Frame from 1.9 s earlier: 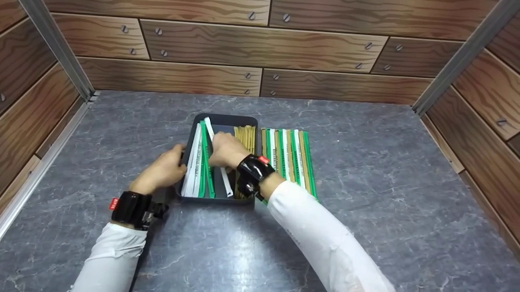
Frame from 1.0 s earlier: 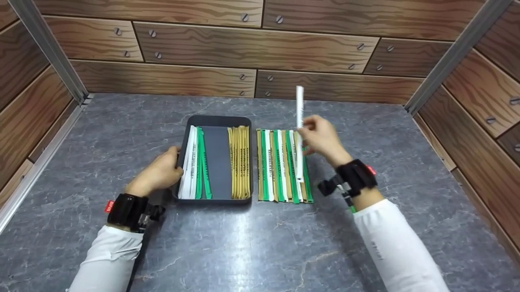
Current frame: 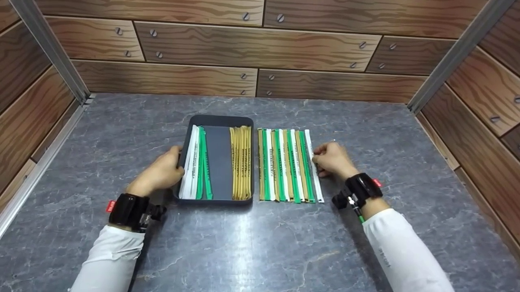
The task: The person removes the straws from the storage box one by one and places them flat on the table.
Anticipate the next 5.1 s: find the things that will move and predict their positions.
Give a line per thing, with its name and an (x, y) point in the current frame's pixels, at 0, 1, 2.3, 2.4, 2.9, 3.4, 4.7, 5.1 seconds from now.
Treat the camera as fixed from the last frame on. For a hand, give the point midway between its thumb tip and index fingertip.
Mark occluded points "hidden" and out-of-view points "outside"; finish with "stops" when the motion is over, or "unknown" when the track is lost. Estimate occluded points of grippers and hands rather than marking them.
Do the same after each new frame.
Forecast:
brown wrapped straw: hidden hidden (232, 162) (230, 161) (225, 159) (215, 146) (322, 164) (318, 166)
right hand: (320, 161) (318, 160) (236, 156) (235, 157) (231, 159) (222, 143) (327, 156) (323, 158)

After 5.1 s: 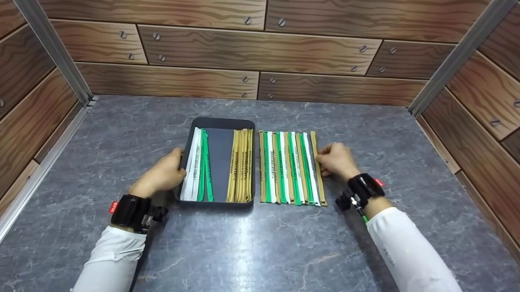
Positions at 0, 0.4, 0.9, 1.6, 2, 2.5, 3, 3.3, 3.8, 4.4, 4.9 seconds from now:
green wrapped straw: (208, 166) (208, 166) (208, 166) (208, 166) (208, 166) (208, 167) (217, 168) (219, 160) (250, 127) (329, 153) (325, 169)
right hand: (324, 161) (323, 163) (321, 163) (301, 135) (243, 134) (220, 165) (223, 167) (227, 162) (259, 125) (334, 149) (329, 164)

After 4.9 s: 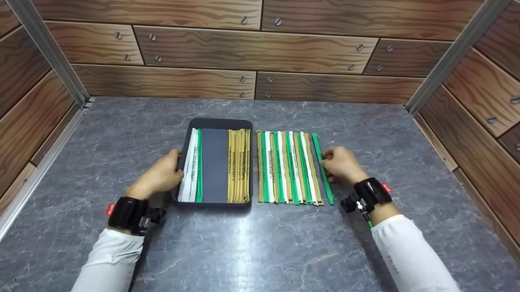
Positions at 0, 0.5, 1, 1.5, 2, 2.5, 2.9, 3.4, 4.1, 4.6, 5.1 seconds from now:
white wrapped straw: hidden hidden hidden hidden hidden hidden hidden (192, 163) (203, 161) (209, 138) (275, 120)
right hand: (327, 163) (326, 161) (325, 162) (325, 161) (289, 133) (214, 151) (207, 168) (202, 168) (209, 170) (222, 146) (282, 130)

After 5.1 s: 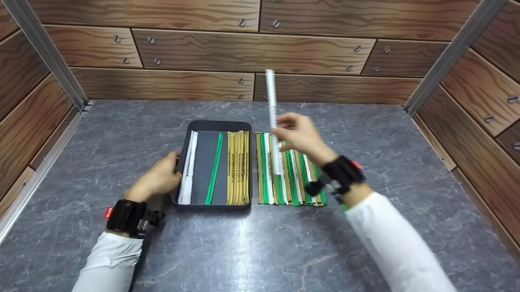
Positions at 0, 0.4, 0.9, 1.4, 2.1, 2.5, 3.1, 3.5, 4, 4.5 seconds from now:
white wrapped straw: (274, 122) (317, 141) (327, 164) (323, 170) stops
right hand: (281, 131) (323, 147) (332, 169) (329, 171) (328, 170) (331, 157) (264, 133) (237, 156) (232, 164) (233, 163)

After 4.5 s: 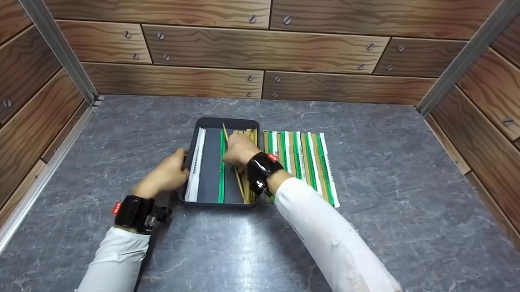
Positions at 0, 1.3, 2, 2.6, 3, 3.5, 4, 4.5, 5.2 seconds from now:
brown wrapped straw: (233, 161) (332, 144) (336, 170) stops
green wrapped straw: (222, 166) (222, 166) (222, 166) (222, 166) (222, 166) (222, 166) (222, 166) (221, 167) (219, 154)
right hand: (241, 161) (336, 141) (341, 166) (339, 165) (339, 165) (313, 139) (251, 139) (227, 174) (231, 162)

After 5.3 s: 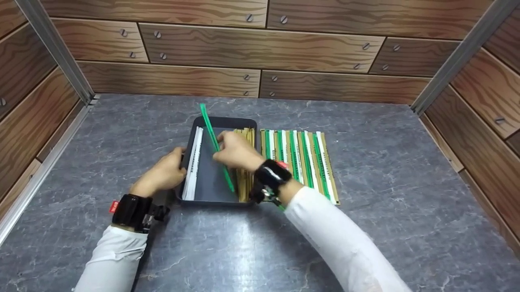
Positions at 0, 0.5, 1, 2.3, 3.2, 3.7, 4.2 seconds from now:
green wrapped straw: (217, 148) (294, 129) (341, 163) (335, 168) (336, 160) stops
right hand: (228, 154) (300, 135) (345, 163) (341, 168) (271, 137) (214, 164) (207, 169)

